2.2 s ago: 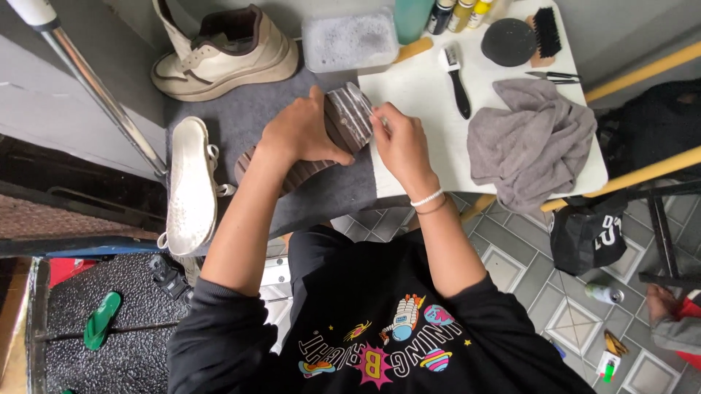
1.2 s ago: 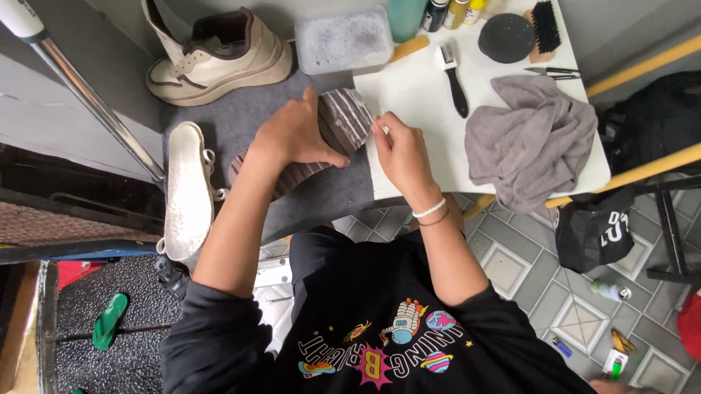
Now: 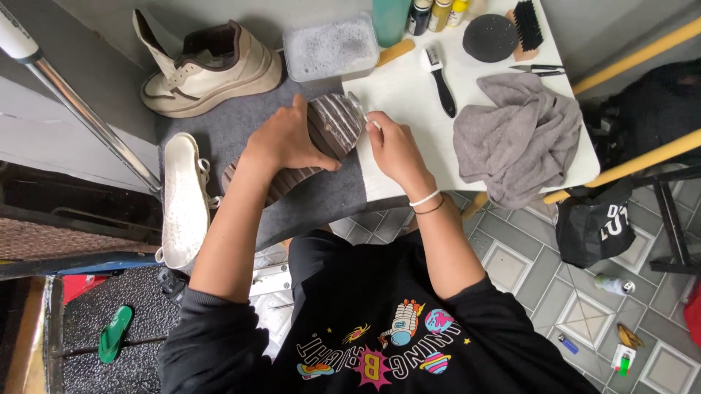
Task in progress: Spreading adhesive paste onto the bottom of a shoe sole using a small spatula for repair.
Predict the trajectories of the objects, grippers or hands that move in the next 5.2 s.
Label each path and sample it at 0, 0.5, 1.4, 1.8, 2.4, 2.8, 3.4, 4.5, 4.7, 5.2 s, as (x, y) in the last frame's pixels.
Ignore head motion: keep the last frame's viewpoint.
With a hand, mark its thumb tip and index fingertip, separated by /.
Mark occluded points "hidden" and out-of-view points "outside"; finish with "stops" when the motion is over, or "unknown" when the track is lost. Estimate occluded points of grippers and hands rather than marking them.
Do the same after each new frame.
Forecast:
white toothbrush: (367, 117) (368, 123) (367, 115) (372, 130) (359, 124) (358, 119) (359, 134) (362, 155) (349, 120) (342, 122)
right hand: (372, 127)/(367, 124) (371, 132)/(370, 127) (372, 123)/(371, 133) (377, 140)/(379, 155) (362, 139)/(366, 143) (357, 132)/(363, 138) (363, 143)/(367, 150) (367, 172)/(375, 170) (354, 137)/(359, 131) (350, 136)/(353, 131)

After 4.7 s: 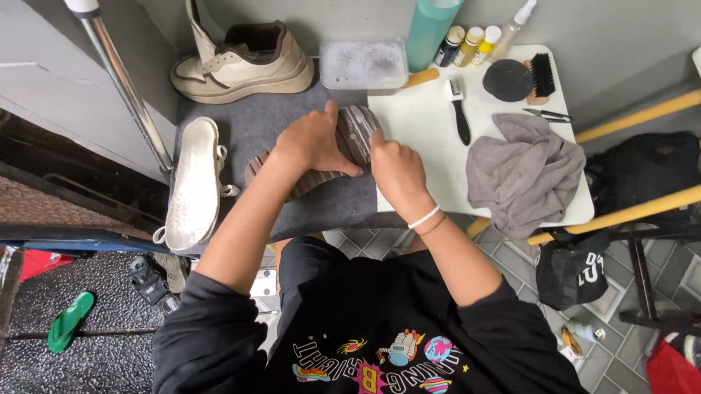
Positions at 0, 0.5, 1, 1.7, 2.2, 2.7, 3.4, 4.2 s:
white toothbrush: (373, 131) (366, 132) (369, 140) (360, 133) (369, 135) (365, 132) (391, 140) (391, 153)
right hand: (376, 147)/(380, 143) (372, 147)/(374, 143) (375, 154)/(377, 147) (361, 144)/(368, 145) (381, 150)/(378, 140) (368, 144)/(374, 147) (394, 147)/(394, 162) (395, 164)/(395, 163)

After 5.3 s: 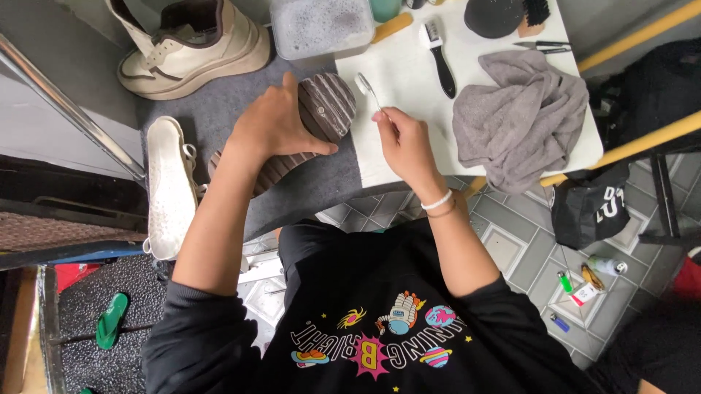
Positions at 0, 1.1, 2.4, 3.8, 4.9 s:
cream sneaker with brown ridged sole: (285, 136) (297, 167) (294, 165) (285, 156) (272, 156)
white toothbrush: (378, 104) (358, 138) (347, 162) (364, 146) (343, 173)
left hand: (337, 156)/(291, 101) (335, 175)/(276, 150) (334, 176)/(271, 148) (324, 181)/(251, 145) (309, 186)/(231, 147)
right hand: (382, 116)/(373, 122) (373, 162)/(359, 151) (358, 178)/(345, 166) (382, 166)/(368, 152) (356, 183)/(347, 173)

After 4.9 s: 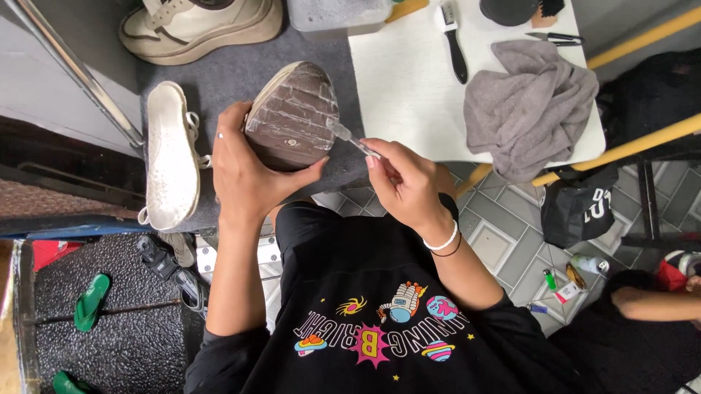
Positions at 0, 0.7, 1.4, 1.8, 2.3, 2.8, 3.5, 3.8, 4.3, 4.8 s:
cream sneaker with brown ridged sole: (287, 123) (282, 121) (275, 118) (273, 118) (271, 119) (276, 115) (256, 114) (256, 112) (265, 113) (280, 115)
white toothbrush: (359, 144) (377, 149) (393, 145) (380, 138) (349, 121) (336, 147) (331, 144) (300, 133) (305, 132) (326, 137)
left hand: (321, 157)/(247, 108) (319, 157)/(240, 107) (317, 151)/(235, 107) (315, 152)/(230, 104) (313, 153)/(229, 102) (315, 151)/(233, 102) (301, 150)/(209, 102) (302, 153)/(213, 102) (309, 154)/(223, 100) (316, 151)/(240, 101)
right hand: (372, 155)/(363, 144) (393, 165)/(382, 154) (402, 160)/(395, 150) (392, 156)/(385, 147) (365, 132)/(358, 118) (360, 145)/(347, 140) (356, 146)/(340, 137) (319, 139)/(304, 129) (319, 143)/(313, 131) (340, 148)/(336, 137)

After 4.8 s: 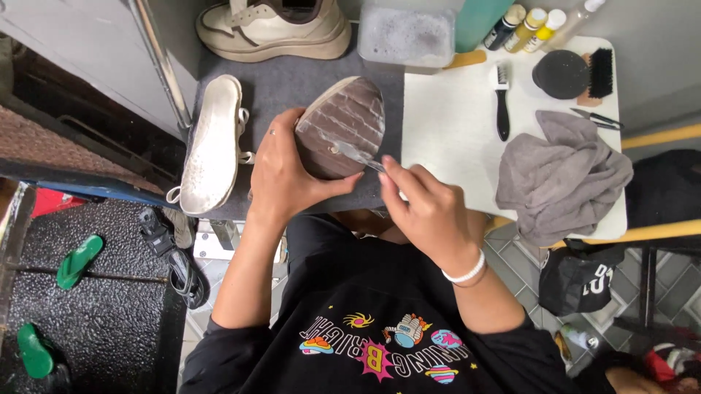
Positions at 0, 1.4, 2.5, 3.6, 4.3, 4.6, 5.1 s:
cream sneaker with brown ridged sole: (334, 134) (351, 138) (353, 98) stops
white toothbrush: (372, 164) (463, 168) (471, 132) (430, 141) (455, 113) (434, 138) (446, 117)
left hand: (357, 174)/(302, 114) (373, 190)/(366, 109) (366, 151)/(391, 71) (378, 157)/(381, 78) stops
right hand: (384, 177)/(382, 166) (471, 181)/(469, 171) (482, 145)/(475, 131) (439, 157)/(432, 153) (460, 126)/(456, 127) (438, 151)/(439, 161) (454, 129)/(446, 125)

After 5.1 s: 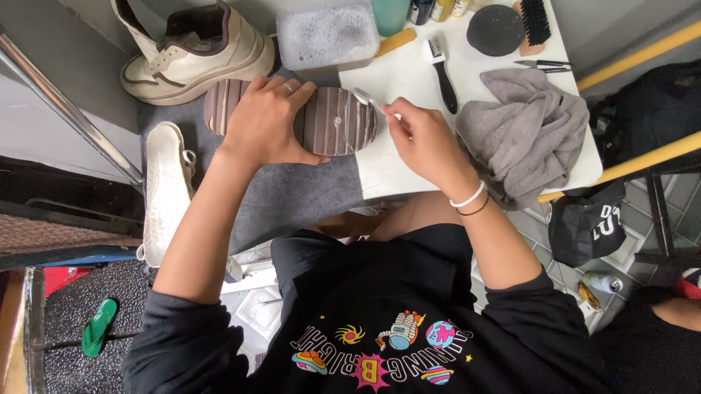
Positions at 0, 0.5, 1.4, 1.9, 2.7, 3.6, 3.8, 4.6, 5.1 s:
white toothbrush: (380, 109) (367, 150) (375, 164) (382, 135) (399, 159) (378, 69) (393, 80) (377, 73) (387, 78)
right hand: (391, 119)/(384, 118) (376, 168)/(374, 162) (380, 180)/(380, 174) (387, 150)/(385, 151) (403, 171)/(398, 170) (391, 86)/(384, 75) (404, 91)/(398, 82) (388, 88)/(385, 80) (399, 93)/(392, 86)

